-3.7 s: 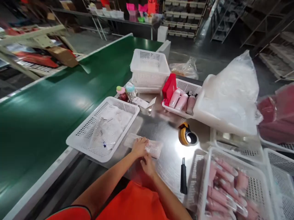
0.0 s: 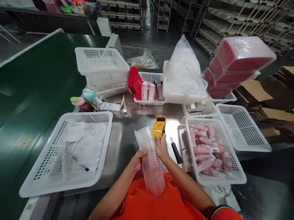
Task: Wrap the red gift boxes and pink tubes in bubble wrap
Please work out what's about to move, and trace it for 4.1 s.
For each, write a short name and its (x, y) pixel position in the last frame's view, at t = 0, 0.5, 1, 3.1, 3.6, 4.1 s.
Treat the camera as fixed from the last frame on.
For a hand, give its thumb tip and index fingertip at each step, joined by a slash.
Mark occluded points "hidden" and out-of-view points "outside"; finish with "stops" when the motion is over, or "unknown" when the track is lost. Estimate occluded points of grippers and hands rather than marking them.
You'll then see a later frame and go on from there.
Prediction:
yellow tape dispenser: (159, 128) (172, 122) (173, 117) stops
bubble-wrapped bundle of pink tubes: hidden (144, 129) (146, 116) (146, 112) stops
bunch of pink tubes: hidden hidden hidden (139, 171) (120, 199) (151, 146)
right hand: (156, 135)/(156, 133) (172, 130)/(171, 127) (187, 126)/(186, 121) (139, 175)/(136, 165) (126, 189)/(122, 195) (156, 145)/(152, 146)

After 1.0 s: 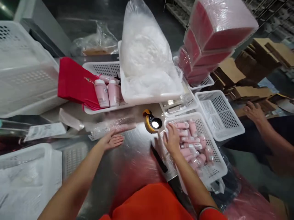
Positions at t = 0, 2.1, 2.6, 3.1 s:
bunch of pink tubes: hidden outside outside (114, 186)
right hand: (164, 131)/(164, 124) outside outside (119, 185)/(116, 184)

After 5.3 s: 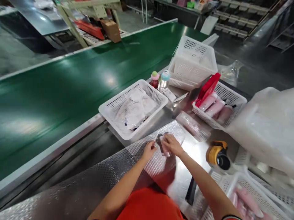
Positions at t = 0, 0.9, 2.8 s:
long bubble wrap sheet: (122, 171) (127, 168) (139, 163)
left hand: (157, 146)/(156, 142) (153, 156)/(157, 146) unknown
right hand: (165, 145)/(160, 141) (162, 147)/(168, 137) (186, 135)/(185, 137)

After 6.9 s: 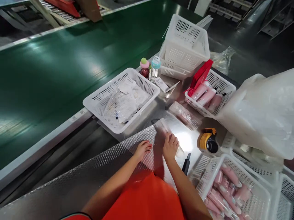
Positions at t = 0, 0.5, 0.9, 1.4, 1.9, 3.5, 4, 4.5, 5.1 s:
black utility knife: (186, 165) (186, 165) (186, 165) (189, 163) (145, 141) (189, 167) stops
long bubble wrap sheet: (119, 168) (115, 172) (115, 172) (115, 172) (99, 169) hidden hidden hidden hidden
bunch of pink tubes: (169, 138) (161, 140) (162, 140) (163, 142) (163, 142) (160, 137) (162, 139) (162, 140) (157, 138)
left hand: (151, 142)/(150, 142) (150, 154)/(152, 145) (147, 160)/(151, 146) (144, 149)/(145, 136) (139, 151)/(143, 134) (148, 146)/(148, 146) unknown
right hand: (167, 141)/(167, 133) (158, 144)/(156, 135) (157, 145)/(158, 133) (188, 168)/(190, 166) (148, 141)/(148, 138) (161, 147)/(163, 136) (165, 147)/(164, 136) (157, 151)/(161, 142) (204, 143)/(206, 145)

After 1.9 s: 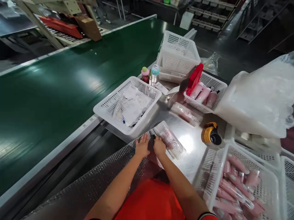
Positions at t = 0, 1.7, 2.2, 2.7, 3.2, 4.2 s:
black utility knife: (153, 141) (198, 160) stops
yellow tape dispenser: (211, 134) (211, 134) (211, 134) (211, 134) (211, 133) (170, 141)
bunch of pink tubes: (170, 140) (166, 136) (169, 138) (169, 138) (164, 137) (160, 137)
left hand: (148, 151)/(150, 135) (156, 145)/(156, 145) unknown
right hand: (156, 141)/(156, 138) (168, 145)/(169, 135) (173, 144)/(170, 135) (166, 149)/(168, 140) (208, 137)/(209, 138) (174, 137)/(171, 143)

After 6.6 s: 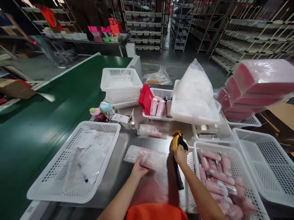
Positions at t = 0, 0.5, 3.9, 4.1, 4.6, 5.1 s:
long bubble wrap sheet: hidden hidden outside outside (123, 194) (123, 194)
bunch of pink tubes: (149, 152) (154, 130) stops
bunch of pink tubes: hidden hidden (160, 178) (157, 177) (146, 168) (138, 162)
right hand: (176, 149)/(176, 148) (176, 143)/(178, 138) (159, 179)/(161, 170) (154, 175)/(157, 169) unknown

